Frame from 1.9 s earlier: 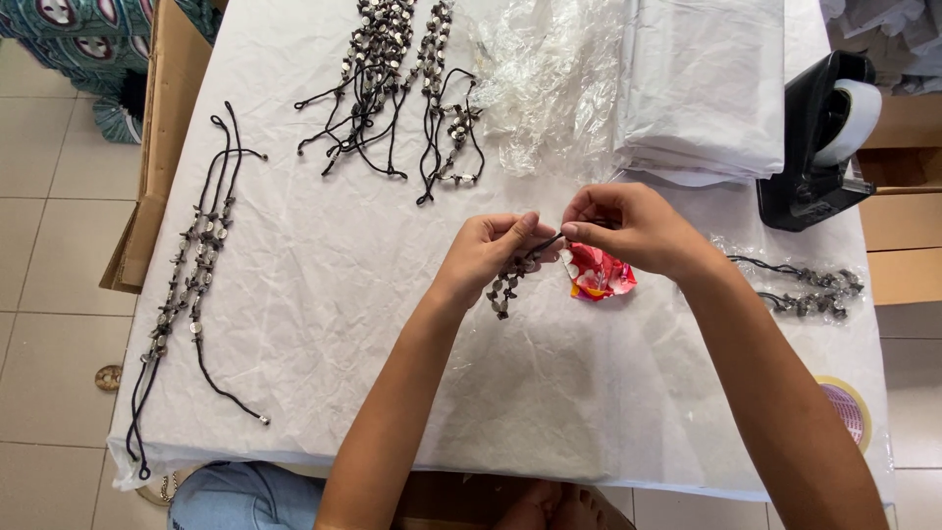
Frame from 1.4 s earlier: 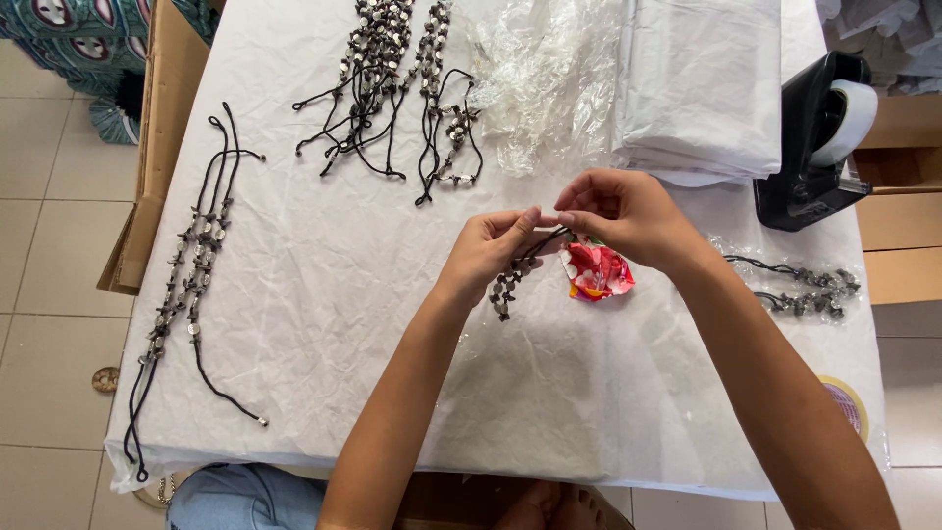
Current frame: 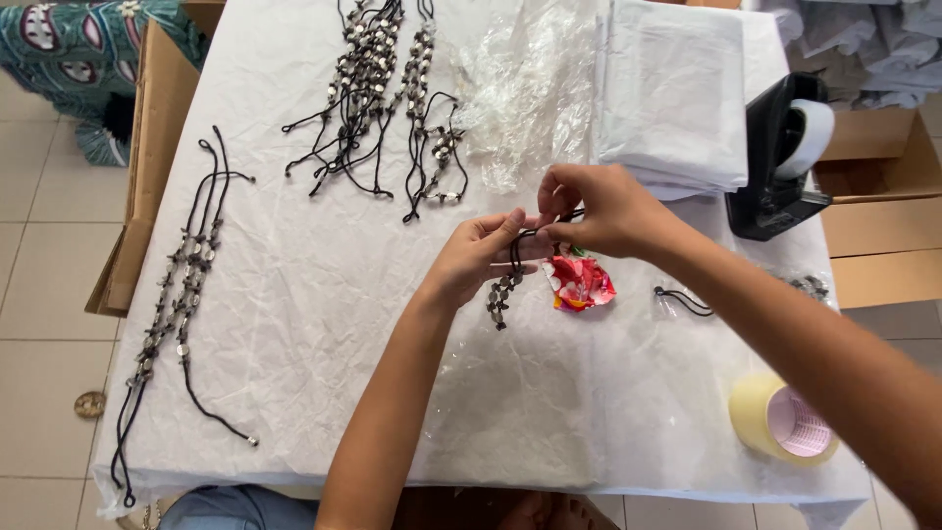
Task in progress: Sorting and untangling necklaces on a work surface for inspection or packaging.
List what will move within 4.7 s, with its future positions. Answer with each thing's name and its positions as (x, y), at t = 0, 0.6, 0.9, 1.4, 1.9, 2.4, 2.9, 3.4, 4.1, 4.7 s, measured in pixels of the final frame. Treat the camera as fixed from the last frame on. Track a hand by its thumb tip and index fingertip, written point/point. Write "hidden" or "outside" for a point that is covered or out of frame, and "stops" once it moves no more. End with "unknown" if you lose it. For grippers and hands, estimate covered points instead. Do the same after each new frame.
beaded necklace with black cord: (512, 274) (511, 279) (514, 289) (515, 293) (531, 262) (537, 265) (546, 247) (550, 241) (553, 247) (554, 256)
narrow clear plastic sleeve: (496, 309) (492, 316) (494, 324) (493, 321) (500, 286) (512, 284) (524, 269) (529, 263) (534, 266) (537, 273)
left hand: (527, 209)/(544, 224) (529, 255)/(543, 254) (524, 250)/(545, 263) (529, 242)/(539, 270) (527, 273)/(533, 263) (536, 310)/(546, 264) (533, 300)/(531, 283) (537, 306)/(505, 301) (493, 318)/(511, 316) (525, 317)/(540, 309)
right hand: (546, 238)/(544, 213) (544, 246)/(540, 239) (545, 262)/(534, 247) (534, 268)/(531, 264) (561, 234)/(555, 225) (564, 230)/(553, 240) (571, 201)/(577, 215) (576, 194)/(598, 184) (614, 209)/(612, 211) (597, 221)/(597, 222)

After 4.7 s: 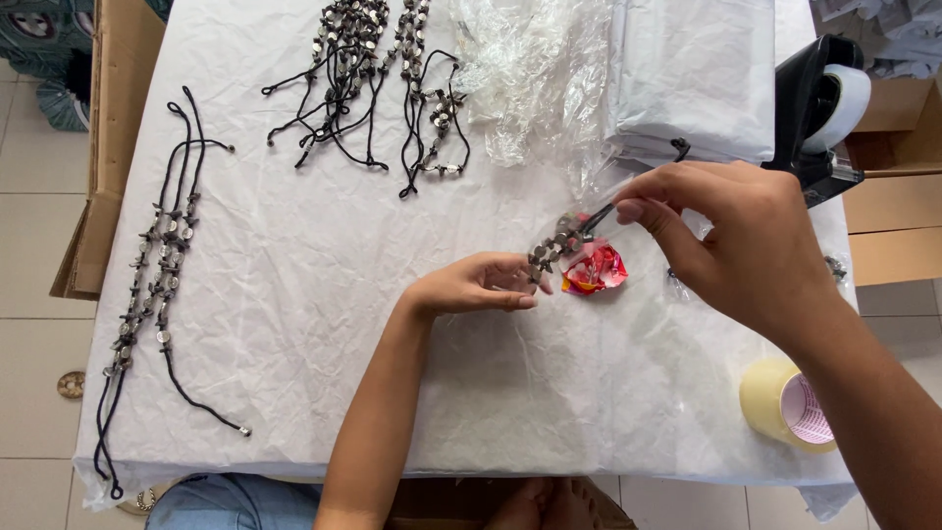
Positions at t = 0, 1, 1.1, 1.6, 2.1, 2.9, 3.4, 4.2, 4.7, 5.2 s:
beaded necklace with black cord: (568, 240) (585, 229) (580, 229) (576, 238) (562, 259) (544, 269) (536, 281) (539, 287) (532, 286) (529, 302)
narrow clear plastic sleeve: (549, 258) (569, 242) (565, 242) (564, 249) (554, 265) (544, 269) (536, 281) (539, 287) (532, 286) (526, 305)
left hand: (532, 303)/(548, 294) (517, 264)/(531, 261) (520, 268)/(525, 265) (519, 265)/(550, 257) (524, 293)/(552, 263) (527, 286)/(549, 285) (527, 289)/(575, 271) (550, 281)/(575, 296) (546, 277)/(579, 284) (549, 280)/(579, 301)
right hand: (624, 203)/(623, 204) (675, 174)/(663, 194) (653, 174)/(659, 187) (644, 173)/(652, 185) (626, 191)/(635, 188) (599, 188)/(608, 186) (587, 212)/(589, 197) (618, 199)/(632, 188) (617, 202)/(607, 199) (585, 266)/(569, 269)

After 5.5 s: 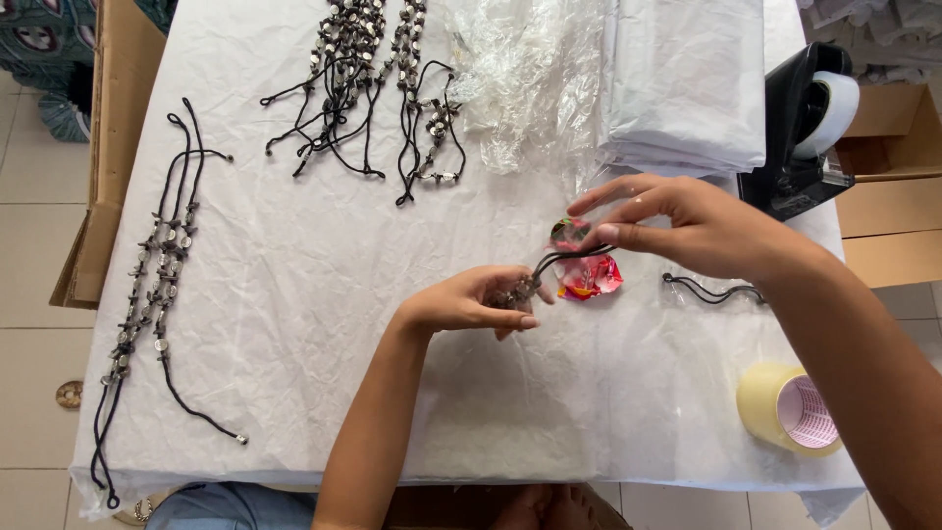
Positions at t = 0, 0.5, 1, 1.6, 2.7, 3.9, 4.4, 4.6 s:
beaded necklace with black cord: (530, 281) (530, 275) (535, 284) (542, 281) (547, 265) (555, 276) (544, 289) (542, 289)
narrow clear plastic sleeve: (525, 286) (526, 280) (531, 288) (538, 284) (547, 265) (578, 253) (565, 262) (564, 262)
left hand: (534, 325)/(551, 306) (534, 318)/(534, 306) (520, 276)/(558, 296) (529, 288)/(519, 283) (544, 308)/(550, 303) (520, 312)/(540, 284) (524, 320)/(552, 310) (523, 315)/(549, 314)
right hand: (601, 235)/(577, 251) (590, 241)/(585, 238) (600, 223)/(590, 245) (602, 206)/(596, 223) (610, 217)/(612, 218) (698, 154)/(679, 165) (653, 143)/(660, 161) (656, 138)/(663, 151)

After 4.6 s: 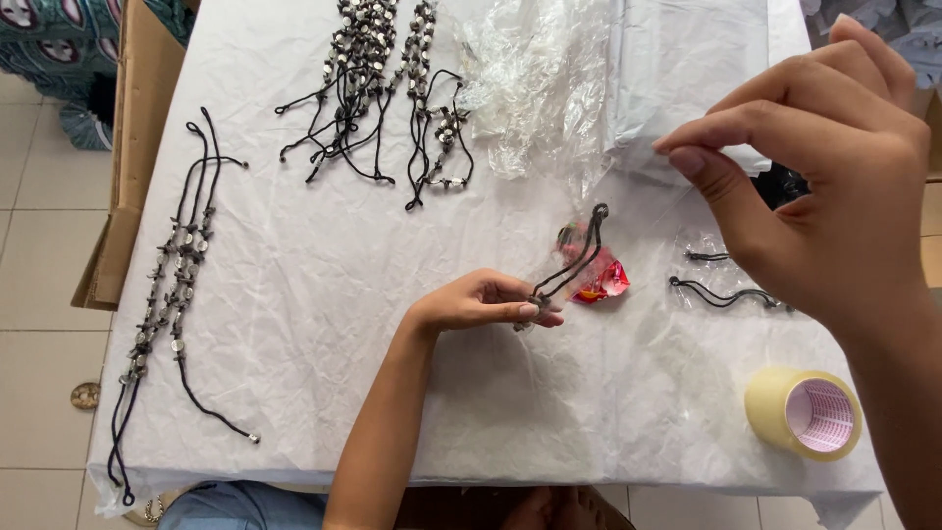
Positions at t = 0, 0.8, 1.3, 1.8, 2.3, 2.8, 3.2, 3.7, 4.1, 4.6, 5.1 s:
beaded necklace with black cord: (552, 287) (542, 311) (538, 305) (540, 297) (535, 289) (525, 288) (507, 309) (532, 245) (515, 234) (510, 257) (510, 261)
narrow clear plastic sleeve: (574, 261) (552, 288) (547, 281) (554, 276) (549, 266) (533, 270) (512, 292) (534, 236) (515, 243) (510, 272) (510, 272)
left hand: (533, 314)/(558, 313) (539, 325)/(573, 308) (549, 295)/(570, 282) (548, 297)/(571, 287) (545, 292)/(567, 277) (535, 266)/(556, 251) (529, 226)/(527, 194) (538, 185)/(533, 169) (511, 284)/(515, 287) (492, 354)/(495, 360) (498, 383)/(519, 343)
right hand: (663, 138)/(670, 151) (630, 156)/(619, 163) (539, 266)/(556, 204) (569, 204)/(570, 177) (615, 158)/(605, 138) (582, 205)/(645, 116) (542, 236)/(552, 186) (564, 182)/(572, 163) (547, 280)/(543, 277) (546, 354)/(523, 338) (546, 360)/(520, 343)

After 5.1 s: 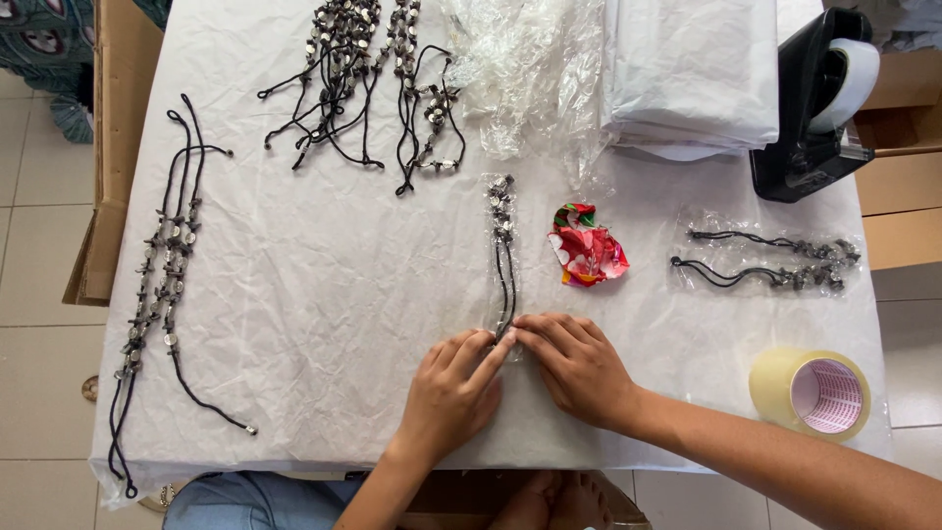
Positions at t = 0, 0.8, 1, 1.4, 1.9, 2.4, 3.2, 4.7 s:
small piece of clear tape: hidden (847, 135) (844, 129) (854, 127) (849, 156) (836, 160) (785, 202) (499, 324)
left hand: (493, 376)/(513, 335) (517, 381)/(511, 339) (516, 377)/(510, 338) stops
right hand: (541, 352)/(514, 335) (888, 123)/(877, 123) (859, 128)/(860, 123) (855, 126)/(888, 128) (852, 161)/(881, 169) (835, 167)/(852, 173) (786, 203)/(791, 196) (505, 314)/(488, 286)

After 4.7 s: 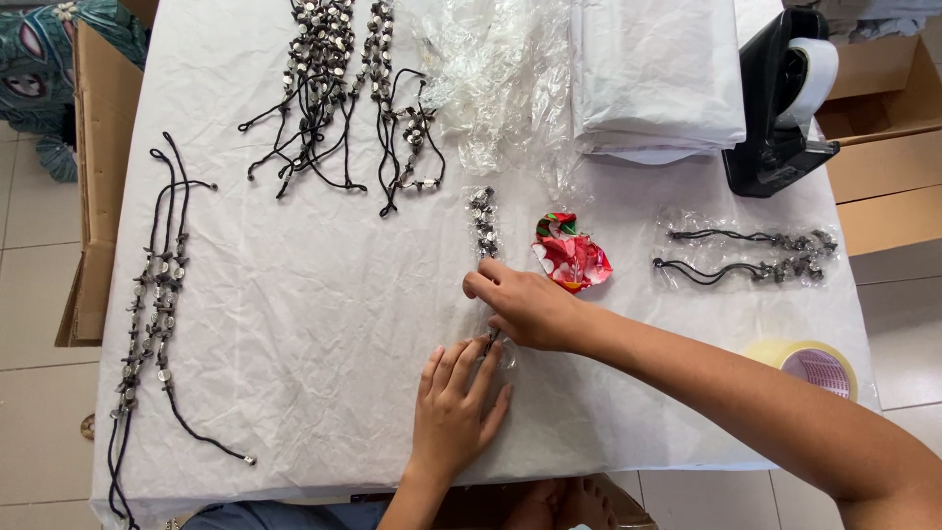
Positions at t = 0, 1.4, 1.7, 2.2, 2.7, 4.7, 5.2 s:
beaded necklace with black cord: (486, 247) (488, 255) (504, 273) (583, 277) (639, 289) (713, 227) (713, 227)
narrow clear plastic sleeve: (487, 258) (490, 266) (504, 278) (577, 256) (624, 283) (707, 226) (707, 226)
small piece of clear tape: (493, 333) (500, 333) (510, 310) hidden hidden hidden hidden
left hand: (506, 386)/(500, 344) (504, 356)/(503, 348) (527, 333)/(484, 254) (575, 291)/(567, 279) (655, 270)/(655, 266) unknown
right hand: (499, 322)/(479, 296) (550, 353)/(503, 332) (519, 311)/(514, 303) (658, 231)/(596, 222) (695, 317)/(678, 301) (541, 178)/(541, 153) (552, 175)/(553, 138)

